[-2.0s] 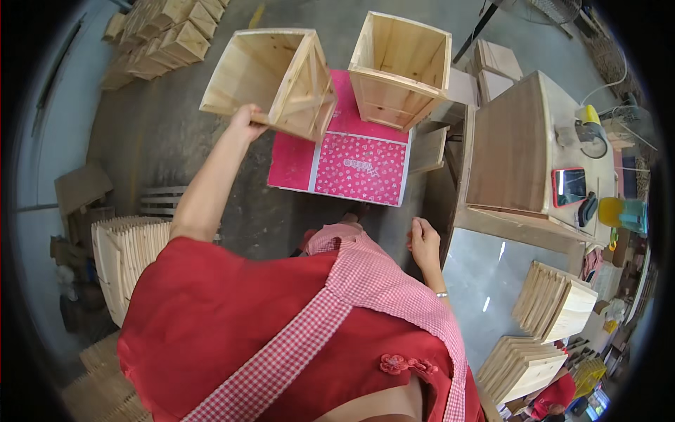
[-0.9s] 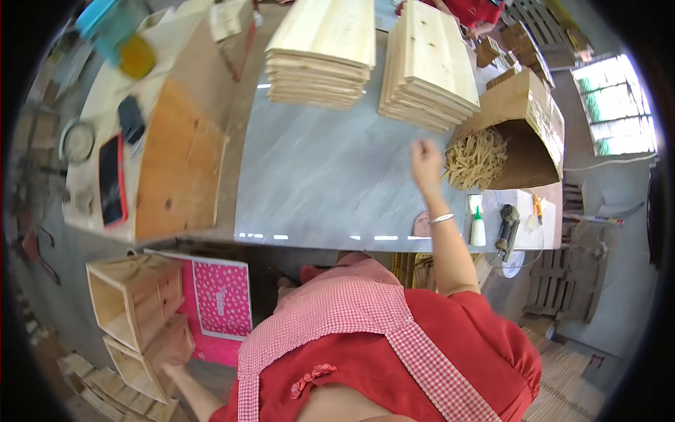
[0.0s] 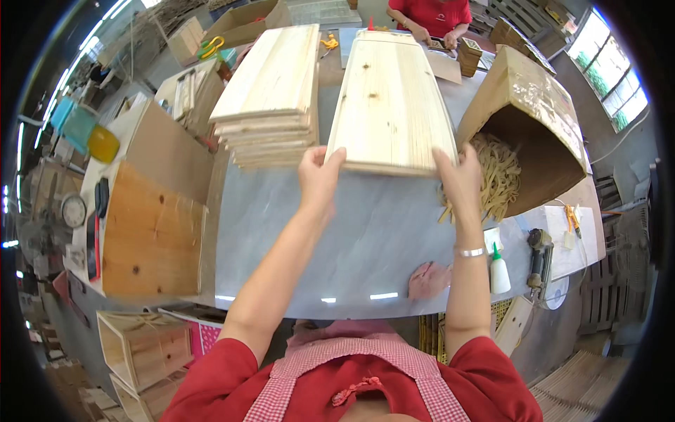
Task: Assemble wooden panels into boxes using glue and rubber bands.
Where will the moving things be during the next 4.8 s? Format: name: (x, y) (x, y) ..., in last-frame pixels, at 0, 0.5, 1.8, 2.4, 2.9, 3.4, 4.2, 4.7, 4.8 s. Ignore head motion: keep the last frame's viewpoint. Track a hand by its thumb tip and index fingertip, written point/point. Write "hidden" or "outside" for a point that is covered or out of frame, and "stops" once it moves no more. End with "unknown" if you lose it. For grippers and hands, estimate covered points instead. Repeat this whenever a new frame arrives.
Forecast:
knotty wooden panel: (390, 105) (359, 255) (319, 271) (298, 274) (324, 270) (304, 272) (321, 255) (311, 266) (311, 267)
wooden panel with raised frame: (390, 169) (404, 298) (365, 291) (371, 329) (371, 329) (364, 333) (366, 284) (361, 299) (358, 290)
left hand: (340, 148)/(331, 147) (333, 315)/(335, 298) (298, 325)/(302, 319) (294, 337)/(298, 327) (319, 326)/(328, 311) (269, 329)/(268, 305) (286, 300)/(290, 293) (272, 312)/(265, 304) (245, 303)/(229, 294)
right hand: (437, 148)/(459, 146) (381, 326)/(400, 305) (330, 200)/(343, 187) (409, 246)/(419, 230) (418, 305)/(425, 293) (427, 296)/(434, 283) (351, 193)/(360, 183) (341, 209)/(349, 195) (343, 209)/(350, 195)

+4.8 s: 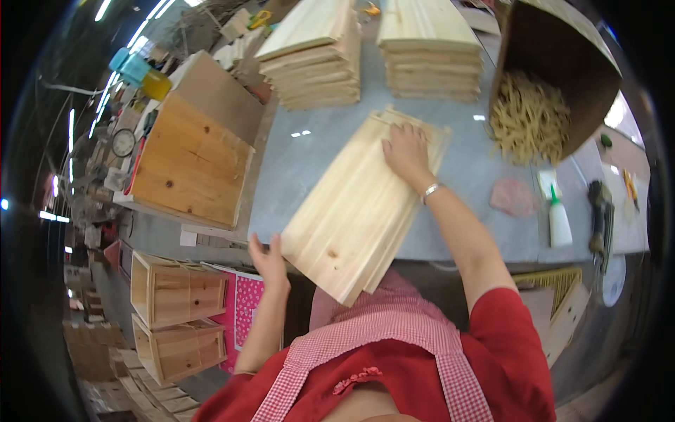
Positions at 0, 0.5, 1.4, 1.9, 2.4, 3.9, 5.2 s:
knotty wooden panel: (353, 208) (356, 210) (377, 181) (388, 190) (399, 218) hidden hidden
wooden panel with swirled grain: (306, 26) (305, 24) (268, 141) (268, 261) (311, 248) (313, 246) (313, 243)
left hand: (275, 233)/(261, 226) (300, 37)/(304, 47) (273, 171)/(276, 155) (282, 294)/(281, 267) (321, 282)/(321, 259) (325, 278)/(322, 261) (324, 277)/(324, 260)
right hand: (386, 141)/(393, 128) (389, 145)/(397, 129) (395, 123)/(404, 107) (401, 124)/(411, 109) (392, 122)/(402, 123) (392, 119)/(403, 104) (386, 124)/(395, 111)

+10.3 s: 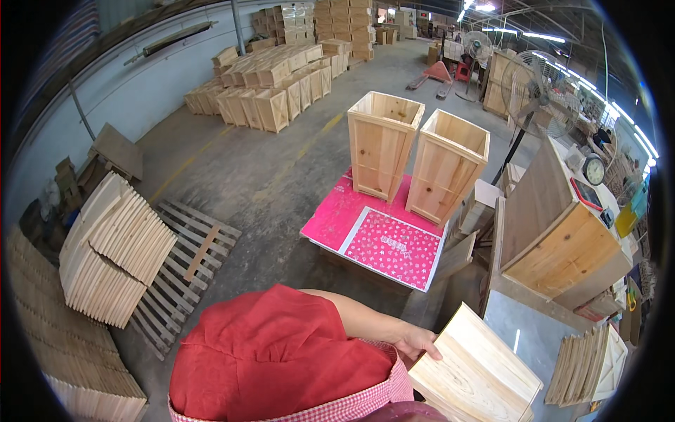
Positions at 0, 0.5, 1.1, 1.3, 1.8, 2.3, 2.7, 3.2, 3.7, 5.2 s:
knotty wooden panel: hidden hidden hidden hidden (446, 414) outside (454, 420) (450, 421) (452, 421) outside
wooden panel with swirled grain: (476, 369) (475, 367) (474, 368) (475, 367) (475, 370) (464, 372) (470, 368) (470, 376) (473, 380) (477, 384)
left hand: (440, 361)/(451, 357) (440, 360)/(452, 358) (442, 359)/(452, 358) (442, 359)/(452, 357) (442, 358)/(454, 352) (437, 351)/(438, 348) (448, 339)/(445, 335) (456, 330)/(454, 323) (525, 376)/(541, 367) (580, 371)/(588, 377)
right hand: outside outside outside outside outside (504, 420)/(512, 418) (515, 406)/(519, 410) (513, 412)/(516, 417) stops

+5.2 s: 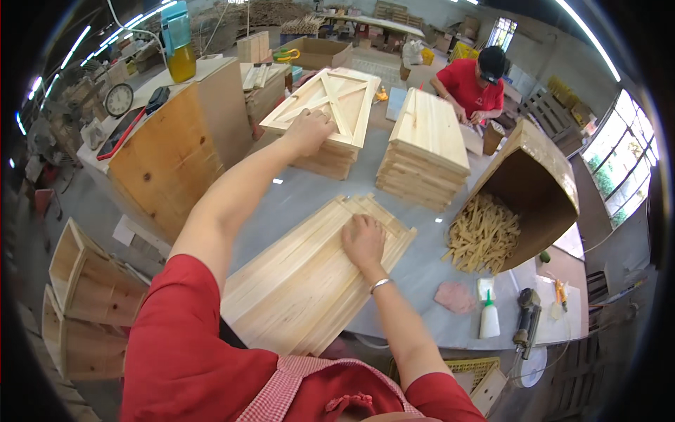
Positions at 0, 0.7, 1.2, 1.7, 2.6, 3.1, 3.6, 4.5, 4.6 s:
knotty wooden panel: (353, 287) (336, 298) (327, 300) (330, 295) (340, 292) stops
wooden panel with raised frame: (388, 258) (355, 298) (348, 300) (349, 298) (358, 292) stops
wooden panel with swirled grain: (301, 276) (314, 298) (305, 296) (308, 290) (320, 295) stops
cross-braced wooden panel: (327, 103) (254, 263) (260, 274) (273, 279) (277, 287) stops
white glue bottle with green nozzle: (489, 319) (489, 319) (489, 319) (489, 319) (473, 256) (399, 206) (434, 232) (424, 237) (422, 234)
left hand: (316, 140)/(329, 126) (185, 300)/(200, 292) (216, 306)/(222, 303) (199, 299)/(184, 292) (322, 247)/(319, 228) stops
right hand: (346, 228)/(355, 216) (384, 207)/(380, 205) (330, 227)/(336, 220) (371, 241)/(383, 228) (468, 262)/(481, 260) (394, 202)/(414, 200) (433, 225)/(447, 226) (422, 234)/(438, 230) (419, 232)/(438, 223)

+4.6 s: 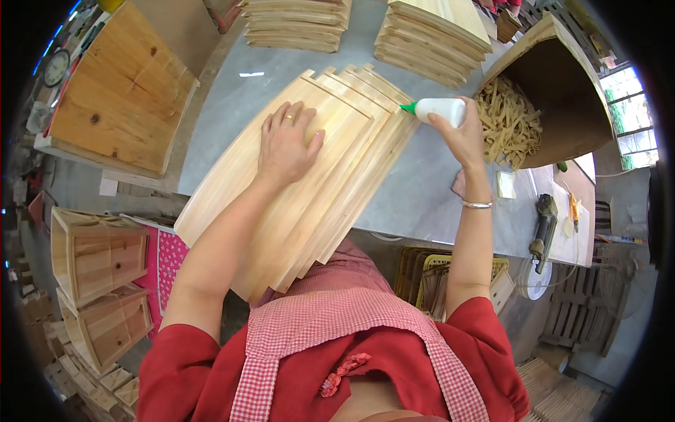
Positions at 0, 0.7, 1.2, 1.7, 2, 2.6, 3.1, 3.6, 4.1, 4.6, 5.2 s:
white glue bottle with green nozzle: (439, 111) (400, 96) (366, 86) (401, 121) (422, 150) (390, 193) (309, 299) (383, 222) (435, 139) (382, 233) (332, 285)
right hand: (434, 109)/(456, 101) (395, 96)/(417, 84) (362, 87)/(387, 75) (398, 123)/(419, 107) (428, 146)/(436, 146) (397, 187)/(408, 182) (313, 297)/(327, 272) (389, 224)/(398, 211) (438, 135)/(443, 142) (388, 228)/(401, 217) (339, 285)/(352, 262)

